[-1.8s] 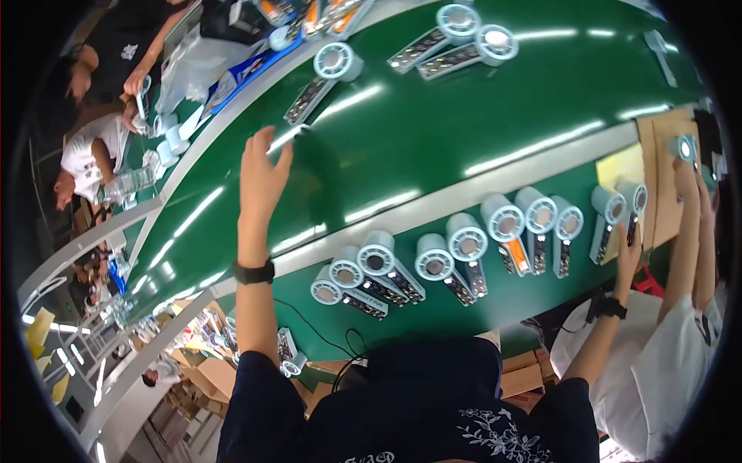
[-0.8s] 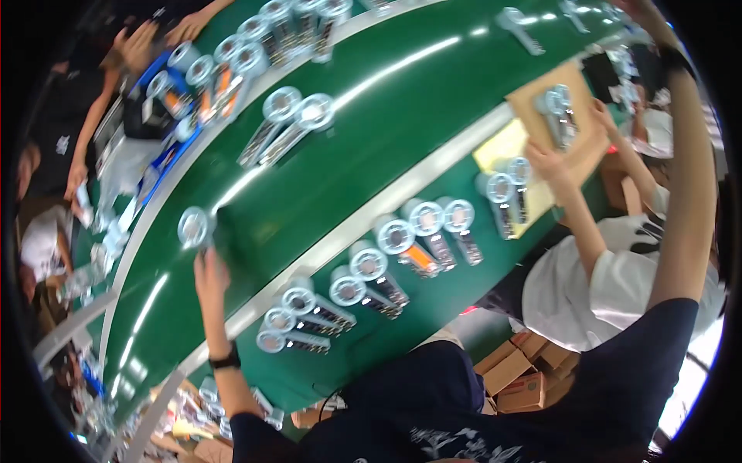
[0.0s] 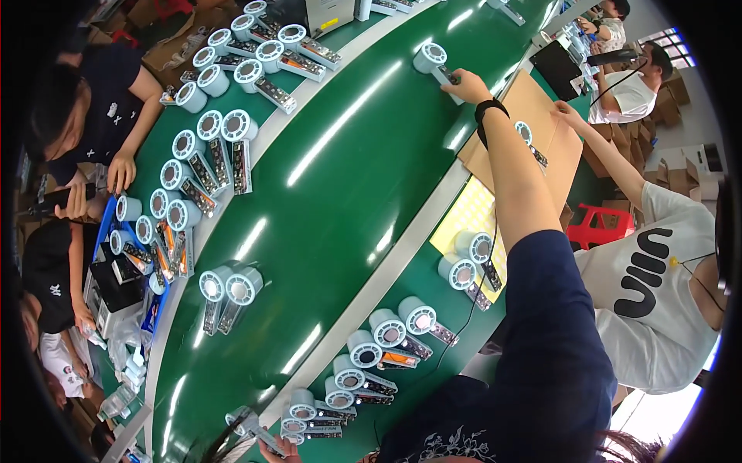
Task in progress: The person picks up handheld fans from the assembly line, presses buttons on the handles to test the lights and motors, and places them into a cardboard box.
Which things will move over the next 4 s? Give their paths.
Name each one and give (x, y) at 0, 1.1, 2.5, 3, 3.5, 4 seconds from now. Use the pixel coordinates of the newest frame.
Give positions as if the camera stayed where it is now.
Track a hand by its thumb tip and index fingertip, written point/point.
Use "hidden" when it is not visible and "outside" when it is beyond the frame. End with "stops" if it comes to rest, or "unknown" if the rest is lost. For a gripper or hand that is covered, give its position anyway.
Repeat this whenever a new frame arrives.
light blue handheld fan: (255, 431) outside outside stops
light blue handheld fan: (438, 68) outside outside outside stops
left hand: (258, 441)/(269, 435) outside outside outside stops
right hand: (444, 90)/(451, 78) outside outside stops

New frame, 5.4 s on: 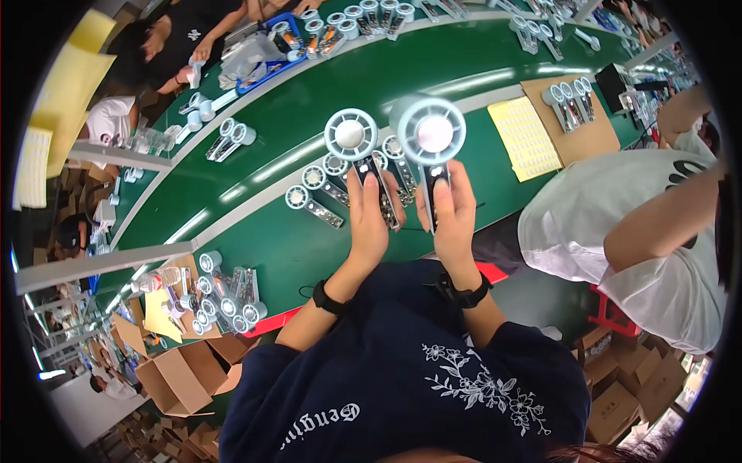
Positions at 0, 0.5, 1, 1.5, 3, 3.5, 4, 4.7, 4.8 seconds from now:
light blue handheld fan: (362, 160) (456, 118) (508, 114) stops
light blue handheld fan: (434, 162) (512, 110) (524, 115) stops
light blue handheld fan: (242, 314) (242, 314) (242, 314) (242, 314) (242, 314) (241, 316) (269, 298) (261, 251) (243, 250)
light blue handheld fan: (252, 303) (252, 303) (252, 303) (252, 303) (252, 303) (296, 282) (320, 221) (332, 181) (317, 184)
left hand: (368, 178)/(378, 168) (460, 126)/(463, 132) (515, 119)/(509, 127) (391, 198)/(399, 193) (253, 337)/(265, 333) (249, 325)/(255, 323) (258, 303)/(285, 273) (291, 268)/(299, 258) (276, 267)/(285, 254)
right hand: (436, 181)/(430, 162) (514, 129)/(505, 129) (529, 127)/(525, 132) (476, 101)/(475, 96) (265, 288)/(246, 282) (319, 288)/(310, 272) (340, 237)/(334, 233) (361, 205)/(345, 204) (354, 204)/(335, 203)

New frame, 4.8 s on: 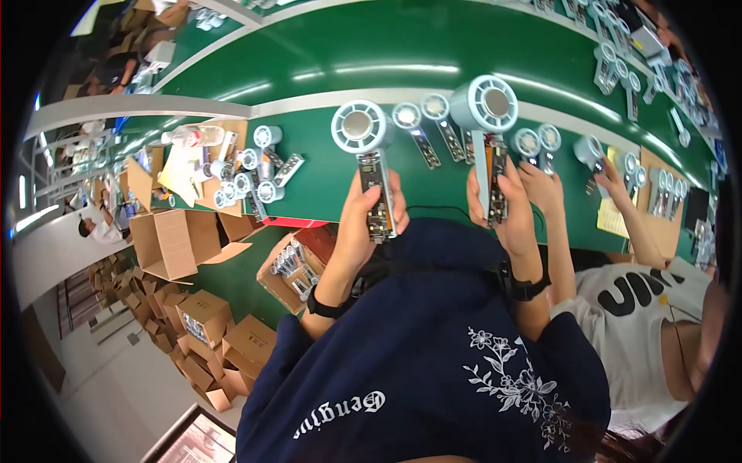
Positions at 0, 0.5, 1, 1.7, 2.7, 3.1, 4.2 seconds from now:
light blue handheld fan: (368, 156) (390, 170) (396, 171) (400, 166) (403, 169) (402, 170) (399, 178)
light blue handheld fan: (489, 133) (480, 141) (477, 146) (476, 161) (471, 164) (471, 165) (467, 173)
left hand: (377, 187)/(389, 175) (389, 210)/(395, 164) (386, 205)/(422, 180) (410, 207)/(423, 159) (416, 211)/(420, 156) (420, 214)/(421, 156) (410, 197)/(422, 163)
right hand: (503, 173)/(476, 155) (490, 181)/(469, 170) (485, 191)/(468, 164) (476, 212)/(467, 175) (468, 213)/(464, 175) (469, 215)/(464, 175) (465, 208)/(460, 178)

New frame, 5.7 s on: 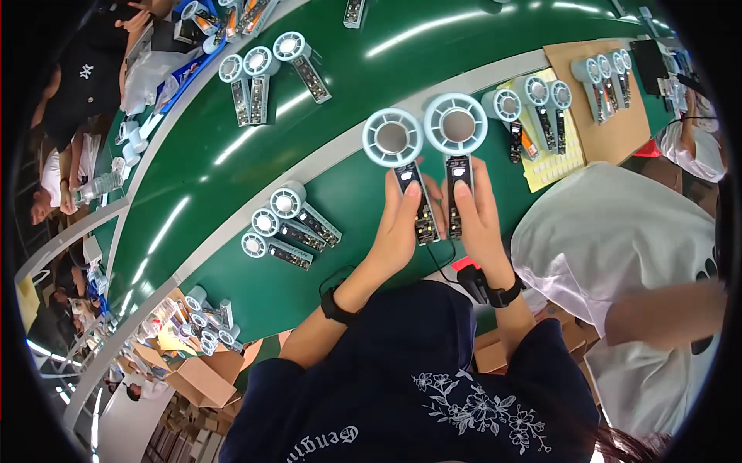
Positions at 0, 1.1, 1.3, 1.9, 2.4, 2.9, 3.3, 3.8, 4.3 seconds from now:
light blue handheld fan: (403, 166) (440, 169) stops
light blue handheld fan: (299, 64) (299, 64) (299, 64) (223, 168) (213, 371) (229, 409) (237, 403) (229, 403) (231, 397)
light blue handheld fan: (355, 10) (355, 10) (279, 18) (302, 163) (288, 411) (282, 452) (279, 456) (266, 444) (261, 439)
left hand: (412, 181)/(418, 159) (292, 130)/(272, 127) (295, 119)/(273, 120) (263, 189)/(267, 171) (245, 381)/(245, 348) (255, 414)/(246, 381) (262, 420)/(257, 388) (255, 417)/(241, 381) (259, 416)/(244, 377)
right hand: (456, 182)/(449, 162) outside (322, 28)/(346, 19) (328, 190)/(308, 181) (352, 402)/(317, 355) (338, 421)/(316, 380) (324, 432)/(302, 395) (308, 422)/(286, 385) (308, 418)/(286, 382)

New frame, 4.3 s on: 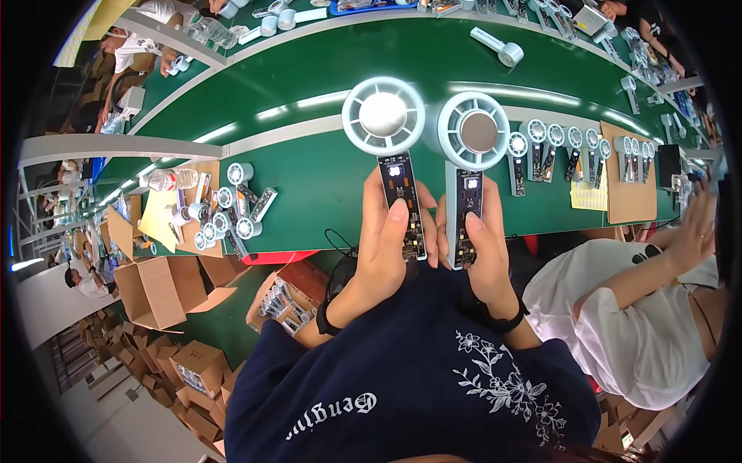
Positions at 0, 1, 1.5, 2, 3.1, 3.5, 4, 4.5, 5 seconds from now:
light blue handheld fan: (393, 155) (406, 154) (391, 150) (391, 157) (421, 135) (434, 115) (470, 145) (477, 156) (477, 156)
light blue handheld fan: (468, 168) (477, 170) (463, 162) (462, 167) (490, 150) (489, 121) (490, 150) (497, 150) (497, 150)
light blue handheld fan: (500, 49) (500, 49) (500, 49) (500, 49) (500, 49) (500, 49) (500, 49) (500, 49) (435, 7)
light blue handheld fan: (630, 91) (630, 91) (630, 91) (630, 91) (630, 91) (630, 91) (630, 91) (630, 91) (578, 47)
left hand: (400, 202)/(401, 160) (410, 198)/(408, 157) (400, 194)/(400, 156) (397, 188)/(402, 158) (419, 158)/(418, 135) (426, 135)/(434, 131) (465, 157)/(463, 158) (376, 59)/(382, 45) (343, 61)/(356, 50)
right hand: (470, 214)/(457, 174) (475, 214)/(462, 177) (464, 204)/(455, 168) (466, 197)/(450, 173) (489, 172)/(485, 143) (490, 138)/(485, 130) (484, 158)/(484, 159) (621, 56)/(623, 60) (568, 85)/(579, 87)

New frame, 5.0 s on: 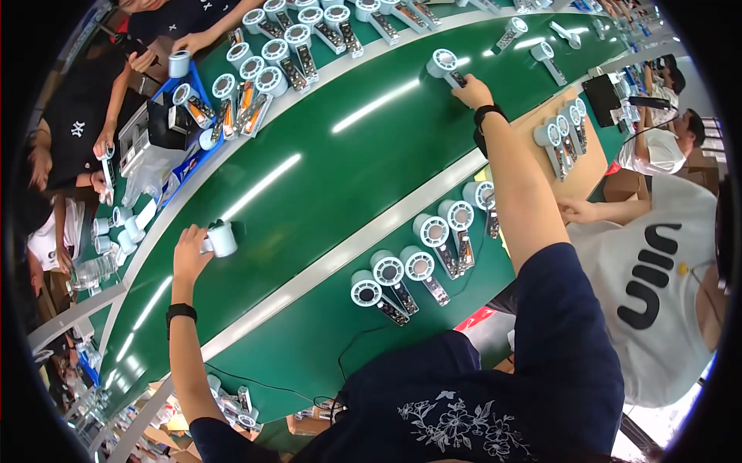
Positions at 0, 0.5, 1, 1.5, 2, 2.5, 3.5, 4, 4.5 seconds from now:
light blue handheld fan: (216, 242) (241, 338) outside outside outside outside outside outside (297, 462)
light blue handheld fan: (449, 72) (438, 122) (350, 379) (350, 408) (367, 422) (372, 409) (365, 401) (359, 401) (354, 402)
left hand: (206, 251)/(207, 231) (256, 322)/(247, 307) (288, 396)/(291, 378) outside/(294, 446) outside/(301, 460) outside outside/(293, 462) outside outside/(294, 459)
right hand: (451, 91)/(465, 82) (444, 119)/(434, 126) (381, 383)/(356, 376) (376, 441)/(349, 422) outside/(357, 440) outside/(354, 449) outside/(352, 446) unknown

